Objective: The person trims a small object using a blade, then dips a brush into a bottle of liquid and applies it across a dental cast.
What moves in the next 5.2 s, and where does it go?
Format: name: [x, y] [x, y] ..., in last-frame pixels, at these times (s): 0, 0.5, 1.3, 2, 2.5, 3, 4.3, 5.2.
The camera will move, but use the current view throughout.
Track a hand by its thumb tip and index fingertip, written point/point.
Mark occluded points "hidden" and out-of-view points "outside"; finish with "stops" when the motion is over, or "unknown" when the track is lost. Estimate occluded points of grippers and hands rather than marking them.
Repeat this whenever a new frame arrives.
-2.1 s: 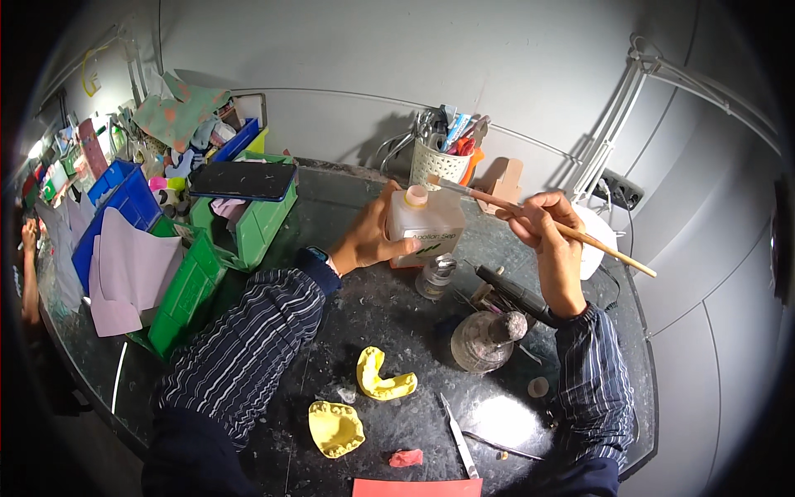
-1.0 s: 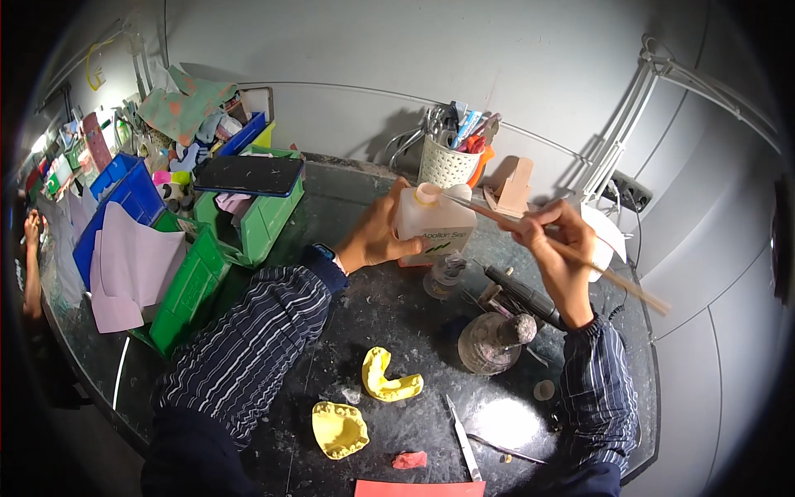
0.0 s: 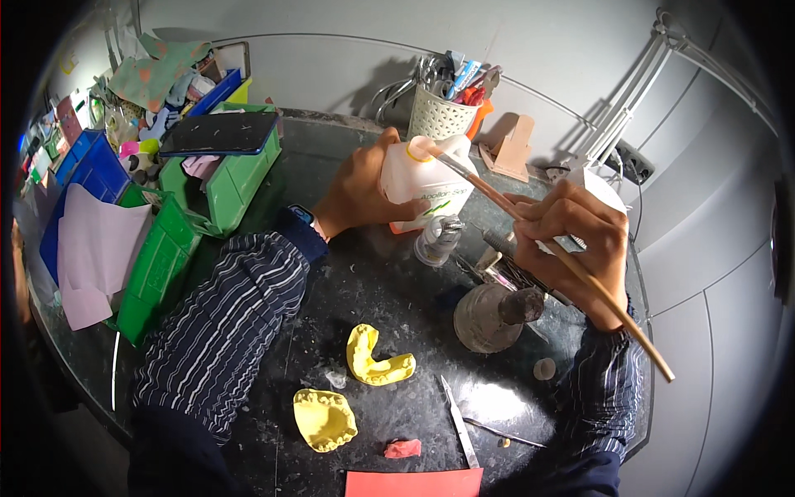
translucent plastic bottle with orange liquid: [426, 183] [427, 183] [441, 179] [432, 156] [428, 150] [424, 142] [424, 141] [419, 149]
long wooden-handled brush: [556, 248] [543, 254] [602, 215] [581, 268] [589, 253] [569, 251] [578, 249] [554, 234]
left hand: [429, 202]/[405, 147] [428, 202]/[404, 148] [426, 212]/[411, 153] [418, 197]/[410, 135] [418, 191]/[409, 131] [419, 183]/[396, 120] [420, 181]/[397, 122] [425, 175]/[394, 125]
right hand: [520, 228]/[533, 230] [520, 220]/[535, 230] [590, 223]/[602, 223] [539, 244]/[547, 244] [541, 231]/[552, 229] [534, 229]/[553, 240] [539, 225]/[561, 233] [521, 220]/[533, 216]

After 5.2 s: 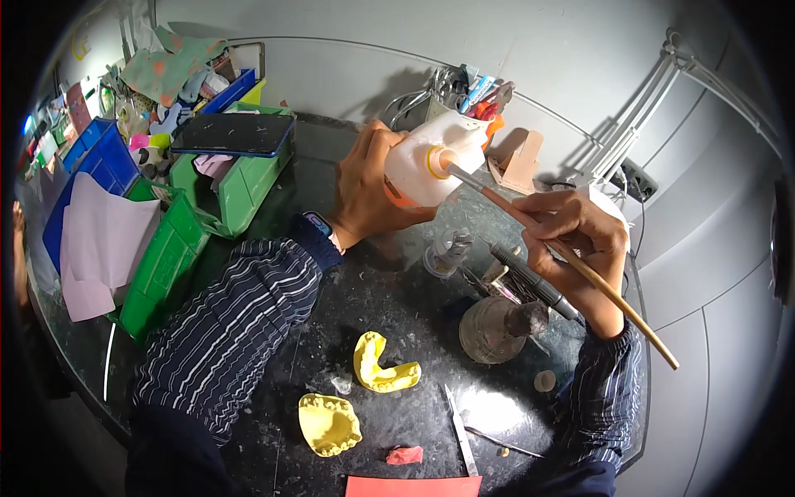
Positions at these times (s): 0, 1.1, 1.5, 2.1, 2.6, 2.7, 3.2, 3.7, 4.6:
translucent plastic bottle with orange liquid: [432, 160] [430, 169] [432, 170] [424, 180] [434, 189] [435, 189] [430, 191] stops
long wooden-handled brush: [562, 250] [579, 241] [598, 222] [583, 182] [579, 201] [567, 198] [568, 210] [584, 218] [577, 230]
left hand: [436, 186]/[409, 135] [439, 195]/[412, 141] [426, 189]/[410, 138] [434, 177]/[387, 114] [440, 192]/[412, 116] [457, 203]/[425, 130] [445, 186]/[421, 135] [429, 186]/[432, 139] [412, 171]/[420, 138]
right hand: [531, 235]/[542, 232] [550, 215]/[571, 227] [578, 202]/[586, 206] [592, 169]/[572, 161] [569, 177]/[549, 168] [554, 178]/[534, 169] [539, 186]/[528, 178] [561, 186]/[550, 181] [549, 198]/[544, 190]

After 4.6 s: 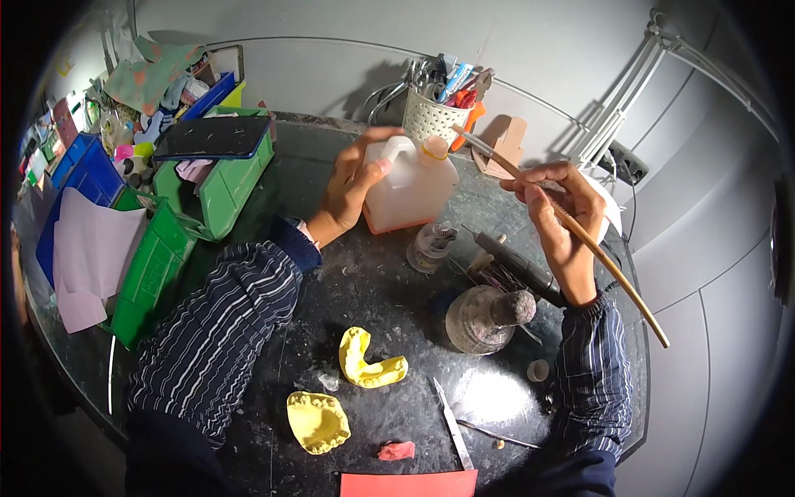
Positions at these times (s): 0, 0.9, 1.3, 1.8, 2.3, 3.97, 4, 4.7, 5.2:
long wooden-handled brush: [563, 215] [613, 223] [579, 274] [567, 282] [574, 282] [589, 252] [589, 254] [626, 215] [610, 351]
left hand: [390, 163]/[399, 130] [405, 184]/[389, 126] [412, 188]/[390, 132] [413, 184]/[391, 134] [411, 186]/[390, 135] [399, 177]/[390, 130] [399, 176]/[390, 130] [370, 106]/[359, 78] [354, 433]/[333, 321]
right hand: [532, 183]/[527, 175] [571, 207]/[563, 197] [531, 246]/[526, 232] [515, 248]/[514, 232] [512, 248]/[512, 229] [534, 223]/[530, 212] [533, 223]/[529, 213] [629, 189]/[591, 192] [640, 364]/[609, 339]

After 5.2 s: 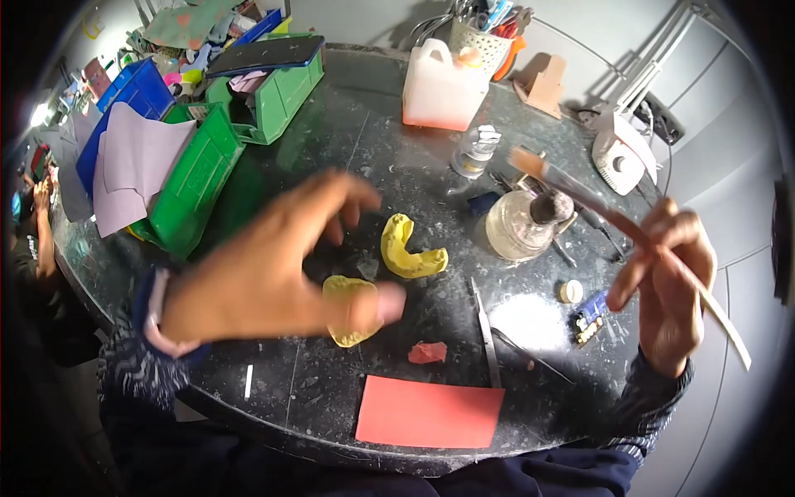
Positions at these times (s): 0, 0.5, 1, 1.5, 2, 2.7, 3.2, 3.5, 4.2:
long wooden-handled brush: [646, 241] [548, 360] [572, 320] [566, 295] [559, 289] [545, 269] [555, 263] [555, 268] [579, 273]
yellow upper dental cast with full palate: [350, 311] [358, 321] [365, 323] [341, 303] [343, 295] [321, 208] [321, 208] [315, 229] [408, 272]
left hand: [385, 313]/[373, 201] [368, 358]/[366, 285] [361, 352]/[364, 283] [353, 344]/[338, 252] [357, 333]/[331, 241] [347, 275]/[302, 160] [314, 257]/[330, 153] [327, 255]/[330, 202] [363, 243]/[401, 227]
right hand: [676, 258]/[644, 229] [510, 361]/[521, 342] [583, 345]/[579, 320] [562, 301]/[559, 291] [562, 297]/[557, 281] [556, 282]/[546, 265] [555, 271]/[549, 259] [544, 278]/[545, 264] [567, 293]/[581, 274]

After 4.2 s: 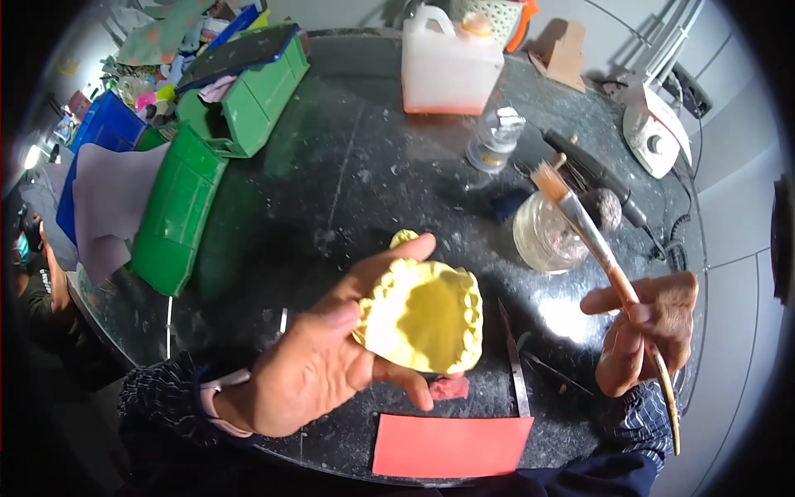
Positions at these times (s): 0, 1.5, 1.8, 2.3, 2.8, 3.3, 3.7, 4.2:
long wooden-handled brush: [631, 301] [588, 382] [576, 402] [551, 416] [553, 389] [557, 393] [547, 434] [551, 438]
yellow upper dental cast with full palate: [420, 316] [425, 353] [417, 357] [418, 351] [413, 348] [412, 358] [415, 359] [418, 356]
left hand: [356, 289]/[414, 241] [402, 425]/[414, 284] [392, 425]/[403, 283] [381, 409]/[405, 267] [337, 376]/[426, 275] [341, 365]/[420, 285] [322, 367]/[438, 308] [345, 366]/[443, 311]
right hand: [614, 322]/[634, 305] [598, 417]/[600, 366] [562, 421]/[562, 396] [540, 435]/[543, 411] [556, 405]/[559, 391] [549, 405]/[546, 388] [520, 435]/[524, 429] [524, 433]/[518, 428]

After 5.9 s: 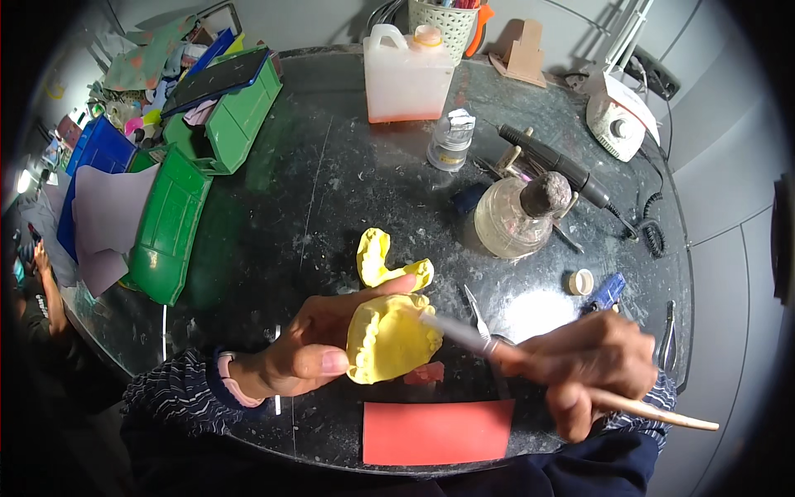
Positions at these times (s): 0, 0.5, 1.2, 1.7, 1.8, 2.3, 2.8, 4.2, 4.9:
long wooden-handled brush: [565, 384] [495, 420] [493, 451] [553, 449] [580, 421] hidden hidden outside outside
yellow upper dental cast with full palate: [393, 337] [385, 332] [384, 342] [373, 314] [329, 253] [304, 205] [341, 240] [305, 250] [300, 248]
left hand: [340, 370]/[408, 278] [351, 368]/[390, 270] [349, 385]/[387, 277] [351, 360]/[372, 246] [327, 293]/[315, 202] [308, 230]/[286, 173] [343, 241]/[320, 177] [317, 294]/[297, 204] [312, 293]/[297, 202]
right hand: [558, 383]/[546, 366] [474, 395]/[469, 389] [470, 421]/[472, 420] [533, 421]/[522, 421] [539, 403]/[529, 392] unknown

